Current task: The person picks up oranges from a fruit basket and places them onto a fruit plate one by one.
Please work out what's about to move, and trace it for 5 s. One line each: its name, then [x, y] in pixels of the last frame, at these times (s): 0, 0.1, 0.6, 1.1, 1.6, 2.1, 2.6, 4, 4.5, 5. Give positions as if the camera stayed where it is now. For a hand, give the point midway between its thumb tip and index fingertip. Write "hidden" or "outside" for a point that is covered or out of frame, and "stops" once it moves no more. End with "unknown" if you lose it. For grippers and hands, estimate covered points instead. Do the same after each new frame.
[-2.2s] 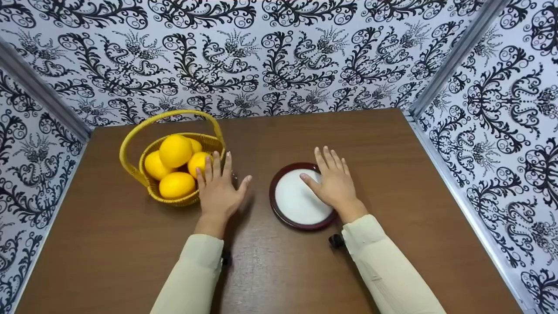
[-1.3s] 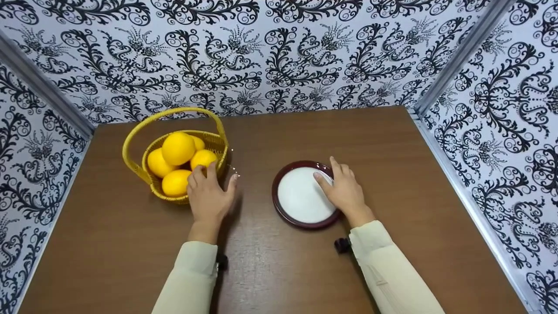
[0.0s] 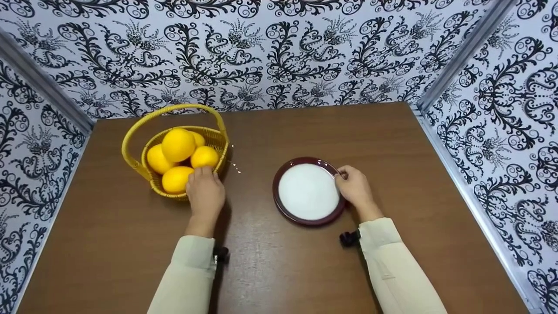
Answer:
yellow wicker basket: [182, 159] [182, 159] [181, 157] [181, 156] [182, 157] [185, 159] [189, 162] [200, 167] [205, 169] [210, 172]
orange: [178, 145] [178, 145] [178, 145] [178, 145] [178, 145] [182, 147] [186, 150] [198, 155] [203, 157] [208, 159]
orange: [204, 159] [204, 159] [204, 159] [204, 159] [204, 159] [208, 161] [212, 164] [222, 170] [227, 172] [232, 175]
orange: [179, 180] [179, 180] [179, 180] [179, 180] [179, 180] [181, 182] [185, 185] [194, 191] [199, 194] [204, 195]
left hand: [216, 176] [216, 175] [216, 175] [215, 175] [216, 177] [218, 179] [222, 183] [234, 190] [239, 192] [243, 195]

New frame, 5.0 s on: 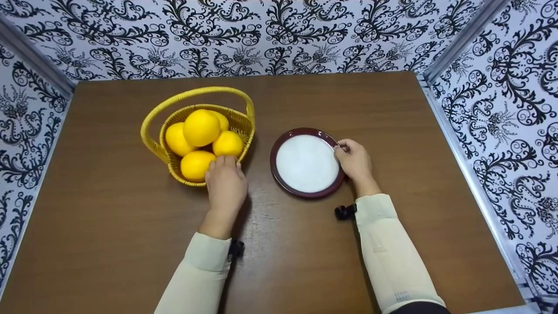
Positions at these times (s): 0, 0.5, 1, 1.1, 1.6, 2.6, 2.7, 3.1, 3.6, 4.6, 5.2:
orange: [201, 127] [206, 130] [209, 132] [209, 130] [209, 130] [209, 130] [209, 130] [209, 129] [209, 129] [210, 129] [223, 127]
left hand: [240, 167] [244, 169] [247, 170] [247, 170] [246, 170] [228, 132] [224, 128] [216, 122] [216, 123] [218, 124] [231, 123]

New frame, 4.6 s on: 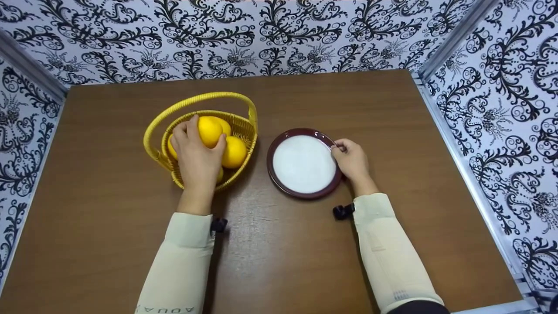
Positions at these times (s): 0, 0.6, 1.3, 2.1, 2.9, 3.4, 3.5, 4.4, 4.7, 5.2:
orange: [205, 132] [218, 130] [245, 134] [267, 141] [279, 151] [282, 153] [283, 154] [286, 155] [286, 155] [286, 145]
left hand: [213, 127] [226, 125] [253, 131] [276, 139] [288, 150] [293, 151] stops

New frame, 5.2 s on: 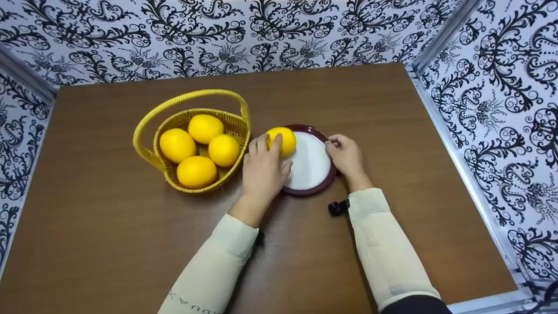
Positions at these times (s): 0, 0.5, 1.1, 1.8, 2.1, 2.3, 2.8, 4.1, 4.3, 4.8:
orange: [224, 150] [224, 150] [224, 150] [224, 150] [224, 150] [224, 149] [224, 149] [225, 147] [225, 144] [227, 139]
left hand: [287, 151] [274, 142] [247, 134] [233, 139] [234, 139] [235, 141] [235, 141] [234, 141] [234, 138] [235, 132]

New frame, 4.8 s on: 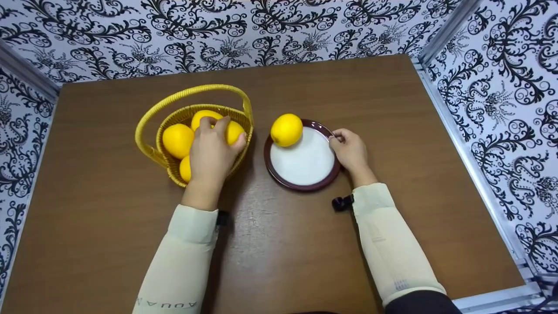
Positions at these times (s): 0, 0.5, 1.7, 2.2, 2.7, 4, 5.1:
orange: [230, 135] [240, 133] [271, 144] [278, 150] [280, 153] [279, 153] [275, 153]
left hand: [238, 128] [245, 126] [275, 138] [283, 145] [285, 148] [281, 144] [268, 140]

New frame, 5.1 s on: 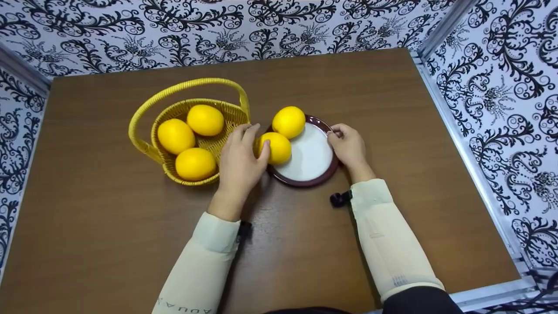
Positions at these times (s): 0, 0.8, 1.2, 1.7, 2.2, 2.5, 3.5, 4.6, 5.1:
orange: [195, 164] [195, 164] [195, 164] [196, 163] [197, 163] [197, 162] [199, 155] [234, 147] [250, 152]
left hand: [265, 135] [227, 139] [210, 147] [206, 155] [208, 158] [208, 158] [207, 152] [241, 144] [259, 150]

